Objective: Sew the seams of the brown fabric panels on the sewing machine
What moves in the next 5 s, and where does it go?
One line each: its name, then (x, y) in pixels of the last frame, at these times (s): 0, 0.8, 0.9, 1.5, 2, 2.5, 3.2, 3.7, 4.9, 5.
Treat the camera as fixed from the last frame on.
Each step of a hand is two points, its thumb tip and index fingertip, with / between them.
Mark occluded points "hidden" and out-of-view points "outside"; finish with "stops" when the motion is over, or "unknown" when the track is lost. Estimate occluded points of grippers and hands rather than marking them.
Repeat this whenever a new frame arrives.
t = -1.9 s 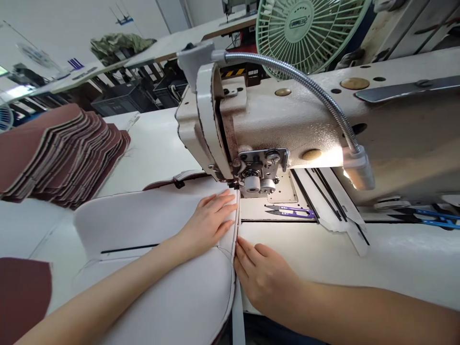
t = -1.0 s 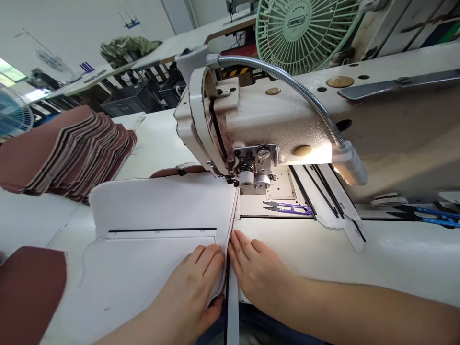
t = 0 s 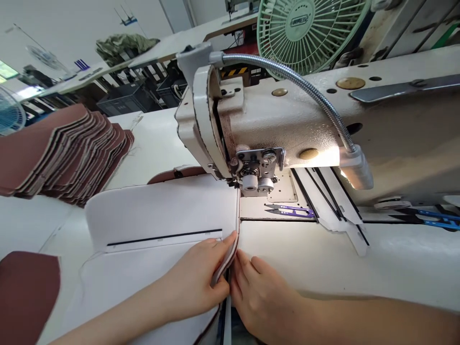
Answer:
seamed brown fabric panels with white backing and black piping: (158, 257) (165, 228) (166, 224) (164, 212) (164, 201) (162, 186) (144, 182) (160, 191) (161, 197) (162, 196)
left hand: (216, 280)/(239, 237) (226, 239)/(238, 212) (229, 236)/(237, 210) (220, 245)/(235, 216) (226, 223)/(233, 212) (223, 206)/(222, 208) (225, 209)/(229, 201) (221, 204)/(226, 206) (229, 202)/(229, 205) (227, 202)/(229, 206)
right hand: (236, 289)/(227, 274) (240, 250)/(237, 244) (239, 251)/(235, 242) (236, 255)/(230, 241) (238, 242)/(233, 232) (242, 220)/(232, 211) (211, 245)/(209, 234) (243, 228)/(236, 225) (229, 228)/(230, 227) (231, 229)/(231, 226)

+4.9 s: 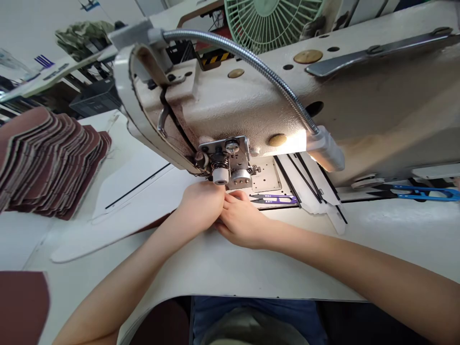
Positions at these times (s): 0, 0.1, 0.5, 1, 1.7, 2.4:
seamed brown fabric panels with white backing and black piping: (140, 201) (141, 199) (145, 205) (150, 202) (155, 187) (158, 181)
right hand: (217, 224)/(218, 222) (219, 224)/(219, 221) (229, 216)/(226, 215) (227, 215)/(219, 205) (228, 206)/(216, 205) (225, 211)/(215, 210)

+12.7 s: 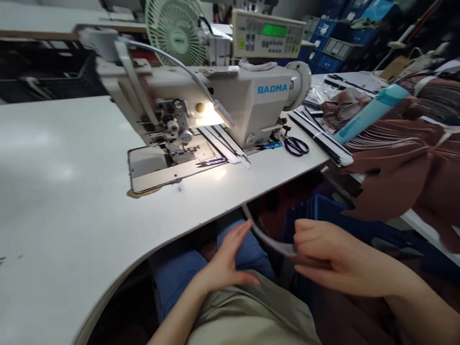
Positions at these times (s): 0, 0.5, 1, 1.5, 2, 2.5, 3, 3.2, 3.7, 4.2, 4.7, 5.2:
seamed brown fabric panels with white backing and black piping: (302, 255) (213, 264) (121, 301) (33, 335) outside outside (45, 239) (65, 212) (102, 232) (153, 261) (167, 248) (156, 187)
single brown fabric panel with white backing: hidden hidden hidden hidden hidden hidden hidden hidden hidden outside (58, 277) (45, 271)
left hand: (258, 278)/(251, 227) (167, 268)/(184, 265) outside/(48, 337) outside outside outside unknown
right hand: (294, 264)/(327, 279) (262, 285)/(238, 273) (171, 303)/(169, 303) (32, 250)/(38, 259) (73, 334)/(24, 335) (94, 201)/(91, 213) (125, 203)/(113, 212) (120, 194)/(102, 192) (137, 202)/(113, 210) (157, 221)/(130, 224) (158, 234)/(147, 227) (154, 232)/(132, 229)

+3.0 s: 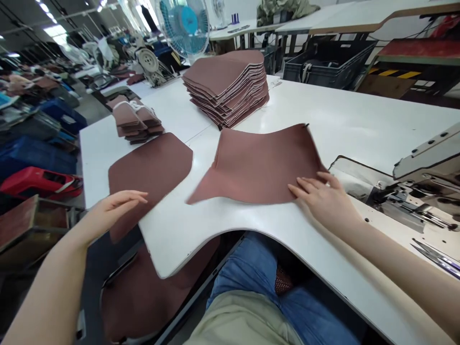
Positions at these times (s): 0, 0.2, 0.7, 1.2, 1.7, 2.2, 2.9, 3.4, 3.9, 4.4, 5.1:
seamed brown fabric panels with white backing and black piping: (262, 168) (279, 162) (276, 189) (283, 248) (298, 256) (339, 204) (311, 165) (318, 161) (323, 168) stops
single brown fabric panel with white backing: (147, 174) (147, 177) (177, 196) (215, 221) (264, 203) (275, 203) (315, 191) (322, 193) (321, 200) (332, 202) (342, 202)
left hand: (140, 201)/(147, 200) (118, 214)/(129, 197) unknown
right hand: (310, 192)/(292, 185) (313, 182)/(302, 168) (312, 197)/(293, 185) (312, 229)/(294, 207) (303, 238)/(296, 218) (303, 234)/(293, 211) (298, 237)/(288, 214) (307, 235)/(294, 211) (321, 249)/(306, 230) (329, 253)/(314, 242) (320, 251)/(309, 232)

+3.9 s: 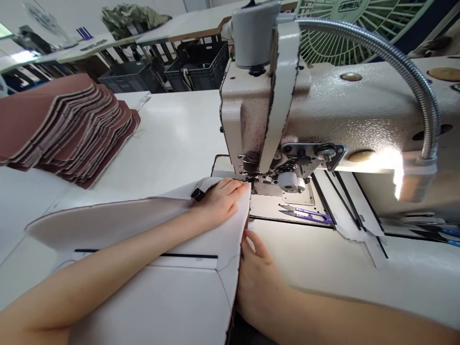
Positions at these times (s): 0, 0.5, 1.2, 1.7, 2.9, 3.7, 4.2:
seamed brown fabric panels with white backing and black piping: (198, 188) (199, 189) (199, 187) (198, 181) (206, 168) (221, 298) (232, 276)
single brown fabric panel with white backing: (147, 278) (158, 273) (154, 275) (157, 270) (156, 256) (150, 234) (157, 217)
left hand: (232, 198)/(251, 186) (236, 198)/(252, 187) (236, 197)/(250, 189) (236, 194)/(249, 190) outside/(251, 258) (217, 263)/(255, 237) (226, 244)/(254, 223)
right hand: (228, 276)/(213, 261) (235, 276)/(225, 269) (229, 277)/(217, 260) (229, 278)/(217, 255) unknown

